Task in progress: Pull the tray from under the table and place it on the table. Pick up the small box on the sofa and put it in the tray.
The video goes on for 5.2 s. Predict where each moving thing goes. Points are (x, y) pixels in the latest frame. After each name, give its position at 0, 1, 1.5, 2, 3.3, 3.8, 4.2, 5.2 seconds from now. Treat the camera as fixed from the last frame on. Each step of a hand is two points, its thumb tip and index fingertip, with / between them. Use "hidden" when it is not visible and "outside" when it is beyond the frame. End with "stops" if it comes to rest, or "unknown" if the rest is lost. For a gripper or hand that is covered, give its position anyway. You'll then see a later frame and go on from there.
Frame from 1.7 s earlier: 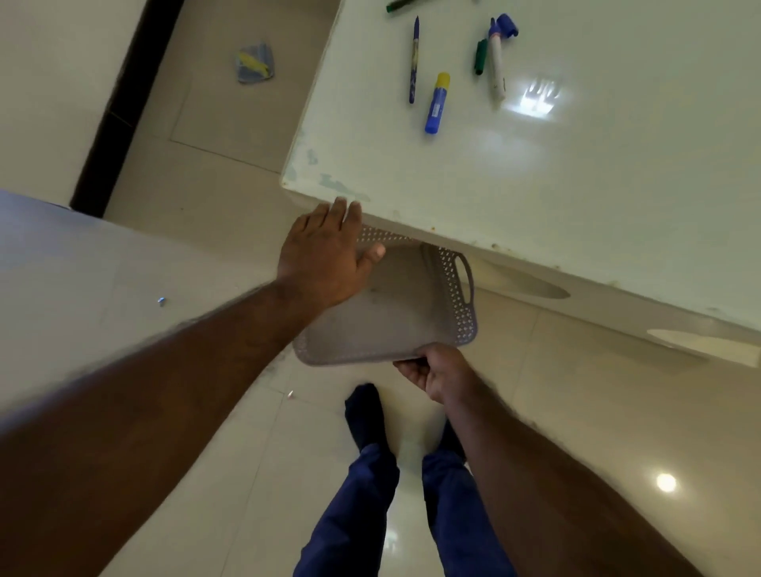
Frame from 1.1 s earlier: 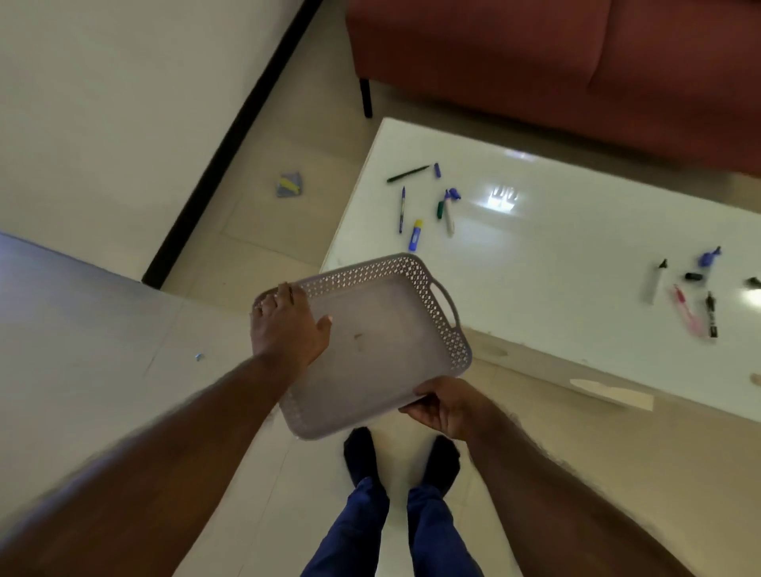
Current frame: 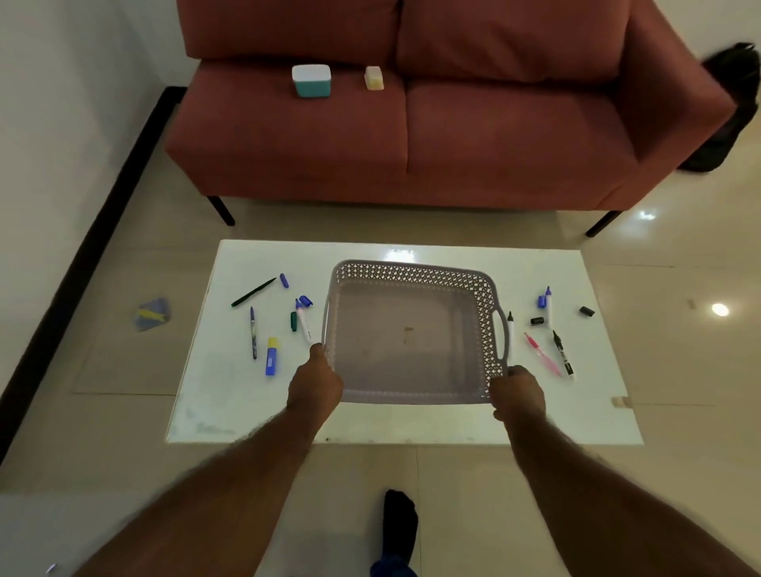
gray perforated plastic tray: (411, 333) (411, 333) (412, 320) (412, 301) (407, 291) stops
left hand: (329, 375)/(322, 352) (352, 367)/(338, 358) (357, 355)/(340, 341) (363, 336)/(350, 320) (340, 297)/(282, 234) outside unknown
right hand: (496, 385)/(494, 381) (487, 370)/(486, 365) (484, 359)/(484, 353) (480, 337)/(480, 331) (439, 299)/(460, 250) (144, 347)/(193, 155) outside outside

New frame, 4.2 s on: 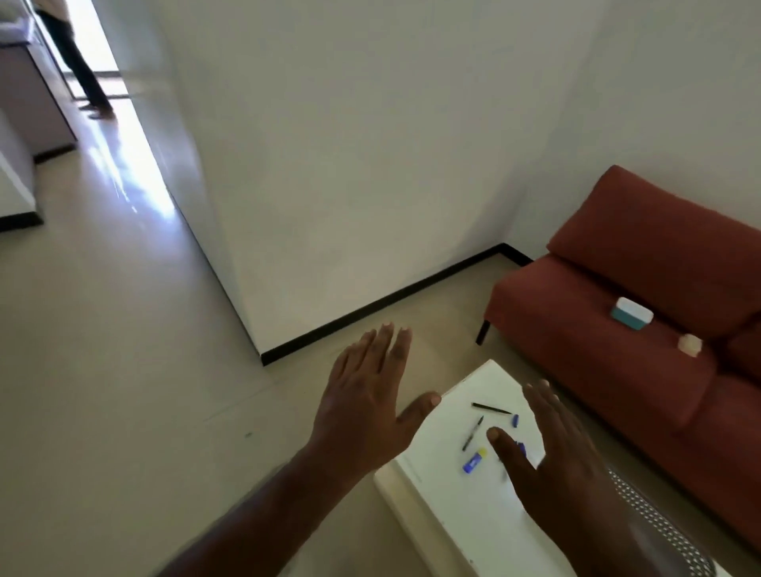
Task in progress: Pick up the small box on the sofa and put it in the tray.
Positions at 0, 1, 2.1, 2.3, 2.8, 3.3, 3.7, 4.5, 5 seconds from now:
left hand: (436, 394)/(404, 326) (295, 309)/(283, 289) (411, 238)/(413, 230) (430, 242)/(434, 234) (477, 240)/(478, 231) (546, 249)/(549, 243) (577, 249)/(584, 245) (615, 241)/(623, 237) (646, 251)/(654, 250)
right hand: (495, 436)/(523, 385) (318, 319)/(342, 313) (424, 250)/(443, 259) (443, 259)/(462, 270) (496, 261)/(512, 272) (558, 265)/(577, 281) (584, 265)/(605, 281) (637, 257)/(657, 273) (662, 263)/(682, 280)

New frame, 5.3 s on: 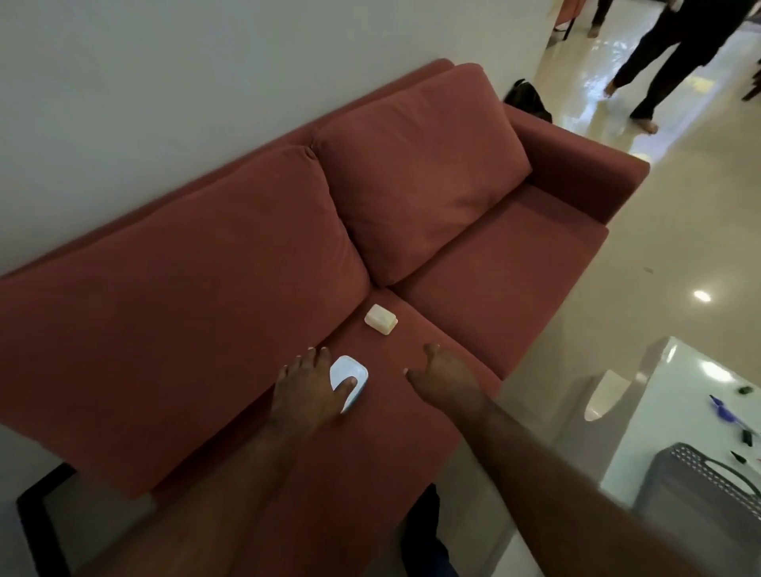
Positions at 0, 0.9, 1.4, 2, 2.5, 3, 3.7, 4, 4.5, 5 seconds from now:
small box with pink lid: (380, 319) (375, 315) (382, 319) (490, 333) (670, 409) outside (731, 496) (698, 476) (682, 467) (683, 469)
left hand: (352, 375)/(324, 346) (382, 332)/(363, 313) (384, 336)/(366, 315) (482, 349)/(465, 299) (675, 445)/(669, 368) outside (703, 514)/(715, 462) (637, 481)/(644, 443) (627, 463)/(628, 425) (589, 437)/(587, 400)
right hand: (405, 368)/(427, 345) (379, 324)/(383, 307) (385, 330)/(390, 310) (489, 334)/(490, 333) (694, 416)/(655, 413) outside (709, 489)/(729, 505) (678, 471)/(703, 490) (668, 458)/(684, 479) (665, 459)/(667, 463)

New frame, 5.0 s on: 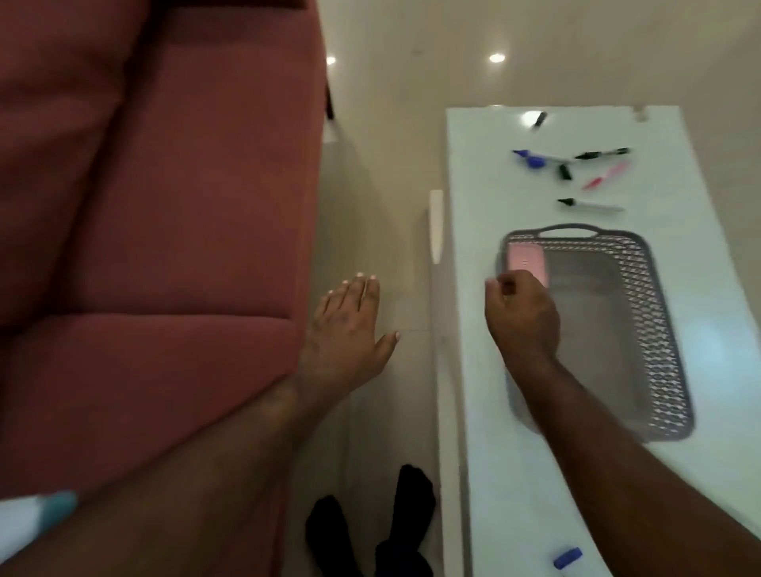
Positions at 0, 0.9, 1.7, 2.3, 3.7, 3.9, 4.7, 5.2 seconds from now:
teal box with white lid: (30, 521) (16, 538) (139, 405) (429, 297) (537, 325) (535, 324) (542, 317) (542, 308)
left hand: (395, 332)/(369, 279) (20, 575)/outside (116, 465)/(44, 397) (311, 331)/(279, 282) (481, 336)/(454, 281) (491, 335)/(464, 279) (505, 342)/(478, 283) (505, 346)/(478, 286)
right hand: (495, 281)/(501, 282) (32, 521)/(62, 465) (112, 392)/(136, 390) (444, 288)/(443, 298) (554, 296)/(564, 305) (551, 311)/(553, 323) (576, 333)/(566, 338) (563, 328)/(555, 340)

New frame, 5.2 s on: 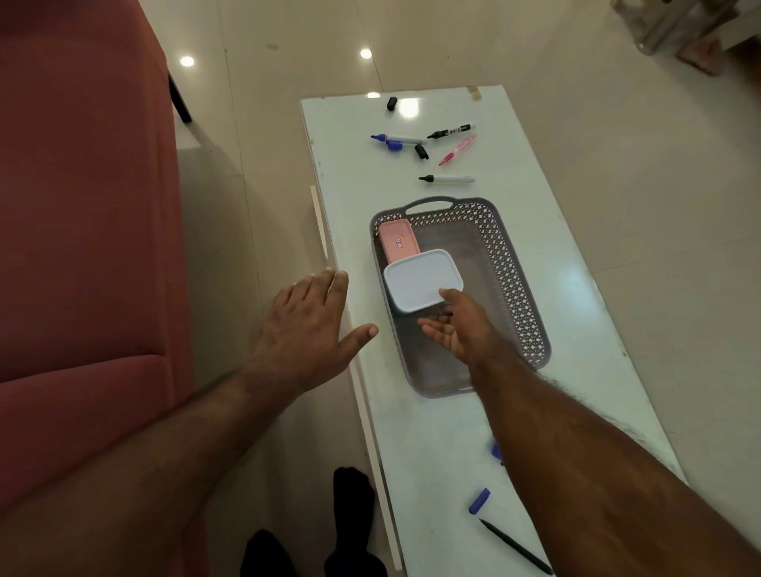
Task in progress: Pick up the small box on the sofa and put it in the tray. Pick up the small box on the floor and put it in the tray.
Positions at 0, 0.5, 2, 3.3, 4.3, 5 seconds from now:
left hand: (374, 323)/(344, 271) (394, 321)/(362, 269) outside outside outside outside
right hand: (436, 295)/(433, 307) (441, 291)/(439, 316) outside unknown

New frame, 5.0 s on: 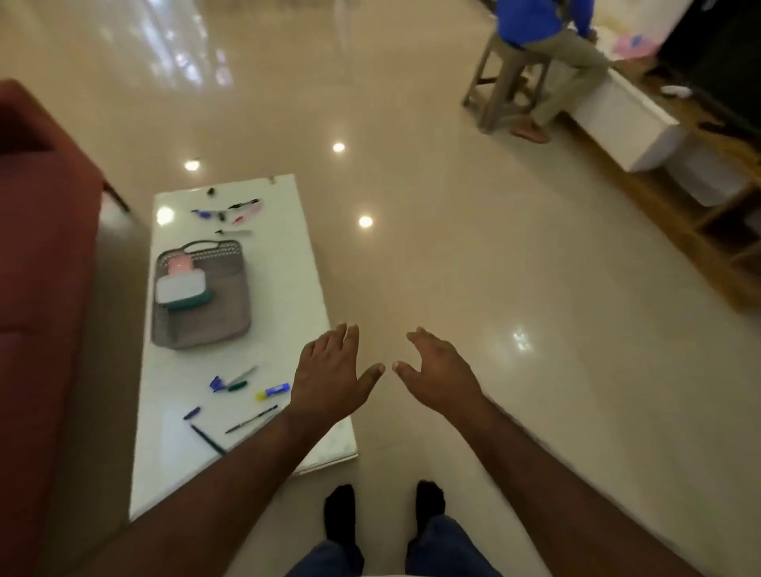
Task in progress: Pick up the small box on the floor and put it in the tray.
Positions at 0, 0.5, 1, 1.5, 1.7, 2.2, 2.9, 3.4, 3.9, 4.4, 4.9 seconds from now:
left hand: (381, 360)/(352, 322) (297, 384)/(248, 375) outside outside outside outside outside outside outside unknown
right hand: (397, 361)/(410, 330) (314, 374)/(313, 345) outside/(171, 551) outside outside outside outside outside outside unknown

